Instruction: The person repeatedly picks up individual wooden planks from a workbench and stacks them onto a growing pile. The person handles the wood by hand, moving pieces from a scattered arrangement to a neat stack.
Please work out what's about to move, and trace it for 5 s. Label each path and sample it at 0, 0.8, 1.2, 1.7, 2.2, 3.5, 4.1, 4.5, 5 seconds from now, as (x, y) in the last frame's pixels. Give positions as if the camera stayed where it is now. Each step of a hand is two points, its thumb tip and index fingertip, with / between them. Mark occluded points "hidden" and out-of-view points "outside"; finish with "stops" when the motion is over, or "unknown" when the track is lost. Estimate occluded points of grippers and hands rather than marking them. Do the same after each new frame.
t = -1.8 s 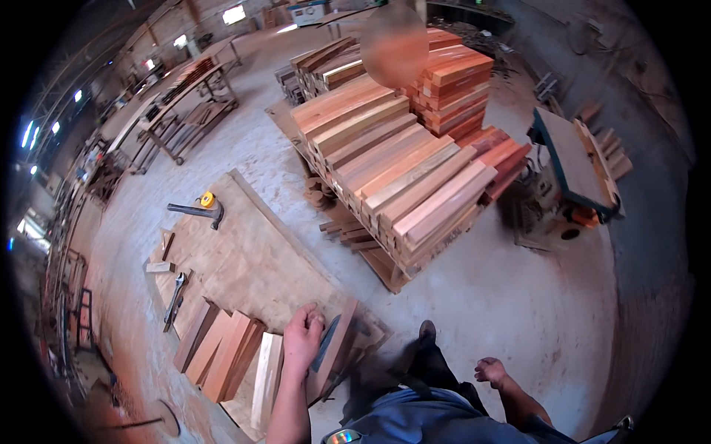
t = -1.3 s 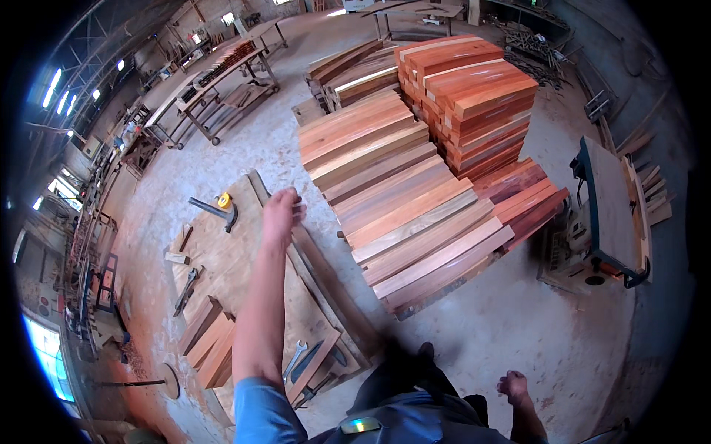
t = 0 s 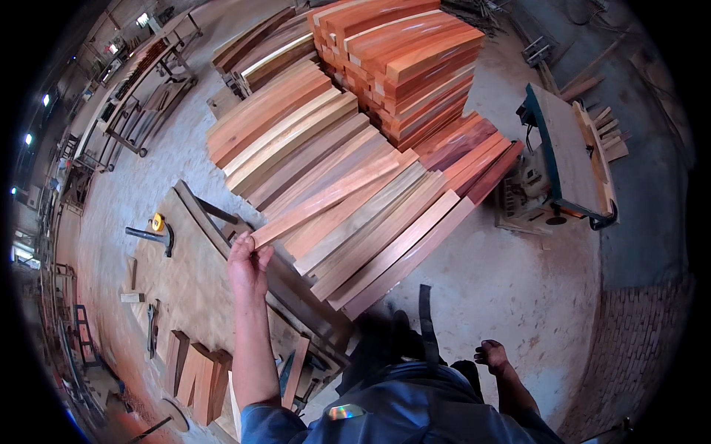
orange wooden plank: (327, 199) (347, 191) (352, 181) (347, 191) (356, 174) (235, 416) stops
bundle of long pale planks: (234, 402) (234, 402) (234, 402) (234, 402) (234, 402) (234, 402) (249, 394) (250, 393) (251, 400)
left hand: (248, 236)/(250, 231) (315, 246)/(296, 219) (317, 236)/(309, 208) (321, 228)/(320, 219) (339, 212)/(324, 184) (244, 429)/(229, 421) (267, 422)/(239, 411) (264, 424)/(236, 412) (251, 434)/(260, 430)
right hand: (483, 342)/(479, 343) (491, 325)/(488, 328) (491, 329)/(488, 330) (500, 321)/(505, 324) (494, 325)/(492, 326) (419, 347)/(421, 346) (391, 356)/(391, 354) (362, 370)/(359, 367) (236, 365)/(244, 359)

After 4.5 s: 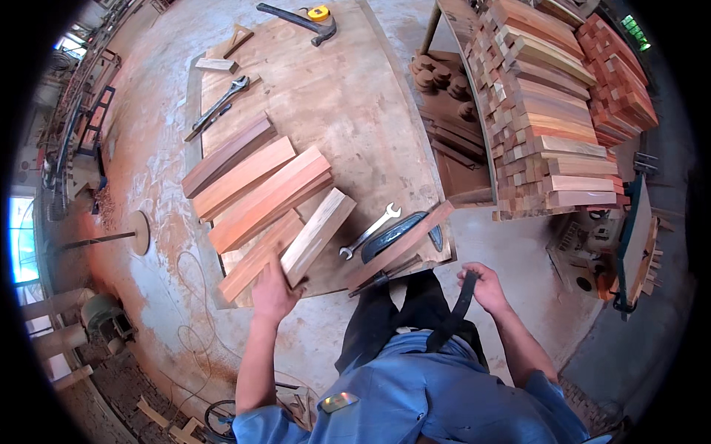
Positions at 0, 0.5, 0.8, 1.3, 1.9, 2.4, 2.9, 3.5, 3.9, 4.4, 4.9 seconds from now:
bundle of long pale planks: (318, 236) (302, 248) (319, 239) (364, 155) (370, 140) stops
salmon-red wooden plank: (565, 135) (565, 135) (565, 135) (565, 135) (565, 135) (552, 134) (556, 132) (542, 117) (536, 121) stops
left hand: (298, 286)/(271, 254) (258, 293)/(267, 293) (276, 287)/(284, 290) (335, 205)/(339, 211) (375, 228)/(360, 210) (513, 128)/(507, 145) (517, 126)/(517, 142) (494, 105)/(490, 104) (488, 59)/(472, 53) (503, 28)/(496, 17) (523, 28)/(514, 17)
right hand: (463, 274)/(459, 270) (329, 193)/(334, 193) (348, 181)/(351, 181) (384, 87)/(387, 92) (534, 230)/(523, 229) (586, 129)/(586, 137) (593, 128)/(589, 139) (576, 127)/(575, 118) (559, 130)/(557, 121) (558, 128)/(557, 122) (554, 130)/(550, 119)

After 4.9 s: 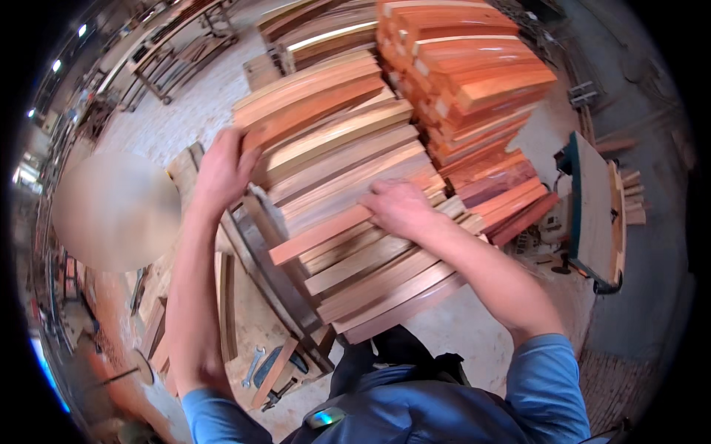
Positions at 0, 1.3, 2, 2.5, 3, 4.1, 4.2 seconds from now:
salmon-red wooden plank: (347, 220) (357, 223) (304, 269) (229, 401) (220, 412) (212, 404) (212, 405)
red-brown wooden plank: (313, 111) (347, 209) (305, 241) (222, 392) (214, 406) (206, 400) (206, 401)
left hand: (254, 147)/(245, 138) (321, 243)/(301, 226) (280, 286)/(253, 259) (246, 395)/(226, 381) (235, 406)/(218, 396) (229, 403)/(209, 387) (233, 400)/(213, 384)
right hand: (378, 216)/(370, 203) (403, 200)/(393, 173) (387, 217)/(348, 184) (265, 380)/(222, 369) (300, 379)/(285, 362) (377, 350)/(373, 330) (391, 337)/(389, 315)

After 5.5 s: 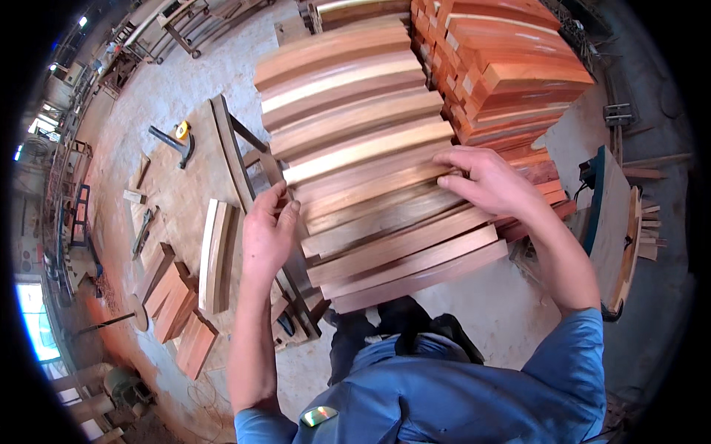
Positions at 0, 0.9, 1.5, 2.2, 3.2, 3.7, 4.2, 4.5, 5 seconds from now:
pale yellow wooden plank: (369, 150) (369, 150) (367, 151) (354, 182) (293, 244) (253, 270) (261, 285) (263, 285) (250, 259)
tan wooden plank: (355, 118) (355, 118) (357, 122) (351, 162) (271, 235) (244, 265) (252, 280) (254, 280) (242, 257)
left hand: (295, 207)/(286, 188) (301, 230)/(286, 204) (307, 186)/(297, 161) (303, 213)/(270, 186) (300, 250)/(260, 211) (265, 300)/(246, 287) (266, 313)/(252, 299) (268, 313)/(254, 298) (260, 284)/(239, 273)
right hand: (445, 187)/(442, 161) (436, 225)/(430, 200) (384, 126)/(379, 109) (385, 164)/(379, 140) (336, 227)/(293, 192) (322, 287)/(285, 248) (364, 309)/(347, 273) (382, 303)/(367, 270) (391, 285)/(382, 247)

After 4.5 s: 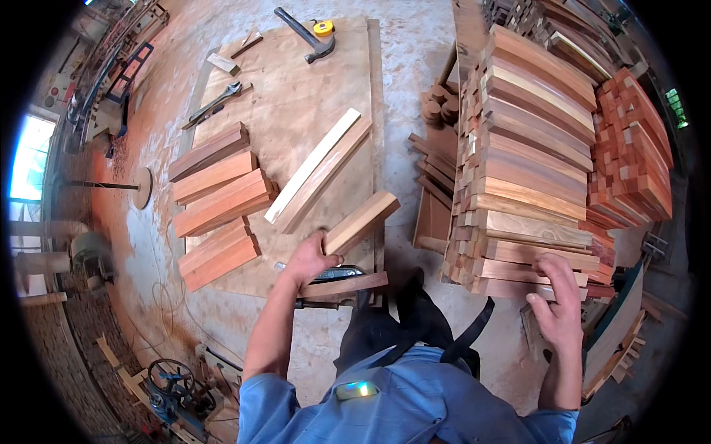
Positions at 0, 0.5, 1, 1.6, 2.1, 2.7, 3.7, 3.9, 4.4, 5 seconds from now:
pale yellow wooden plank: (360, 228) (353, 194) (362, 196) hidden hidden hidden hidden (344, 207) stops
tan wooden plank: (353, 218) (343, 188) (349, 187) hidden hidden hidden hidden hidden (335, 198) (335, 198)
mauve-grey wooden plank: hidden hidden (521, 129) (521, 129) (521, 129) (526, 152) (534, 144) (526, 169) (527, 179) (523, 174)
pinkish-brown wooden planks: hidden hidden (588, 126) (588, 126) (588, 126) (588, 126) (588, 126) (588, 126) (588, 126) (563, 160)
left hand: (341, 259)/(328, 236) (341, 224)/(324, 201) (368, 214)/(356, 185) (484, 76)/(474, 74) (467, 79)/(458, 85) (472, 124)/(467, 127) (469, 118)/(462, 117) (466, 142)/(462, 145) (463, 159)/(460, 146) (468, 138)/(460, 134)
right hand: (529, 298)/(540, 266) (558, 285)/(573, 254) (579, 134)/(587, 130) (577, 115)/(576, 122) (577, 119)/(578, 128) (581, 167)/(580, 165) (594, 171)/(594, 166) (588, 190)/(587, 184) (584, 195)/(585, 188) (557, 175)/(559, 166)

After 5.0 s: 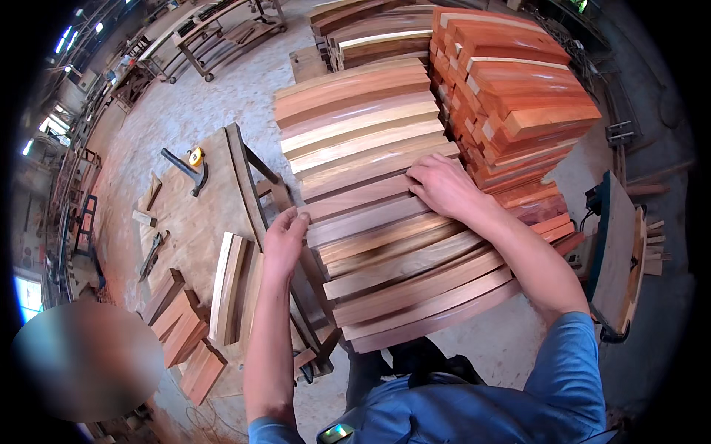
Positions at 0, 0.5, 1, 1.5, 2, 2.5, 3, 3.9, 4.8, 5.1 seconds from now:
pinkish-brown wooden planks: (372, 193) (371, 189) (358, 193) (340, 194) (333, 169) (188, 335) (140, 291) (154, 291) stops
left hand: (304, 216)/(304, 211) (311, 228)/(317, 231) (313, 230)/(315, 228) (312, 218)/(317, 224) (281, 331)/(262, 314) (214, 333)/(188, 307) (147, 298)/(139, 283) (159, 279)/(159, 269) (231, 217)/(225, 188) (317, 124)/(311, 98)
right hand: (416, 188)/(414, 176) (402, 169)/(399, 160) (392, 189)/(386, 166) (411, 188)/(383, 157) (393, 170)/(359, 137) (222, 340)/(186, 318) (311, 401)/(312, 372) (338, 395)/(341, 365) (443, 276)/(442, 247) (528, 304)/(531, 286)

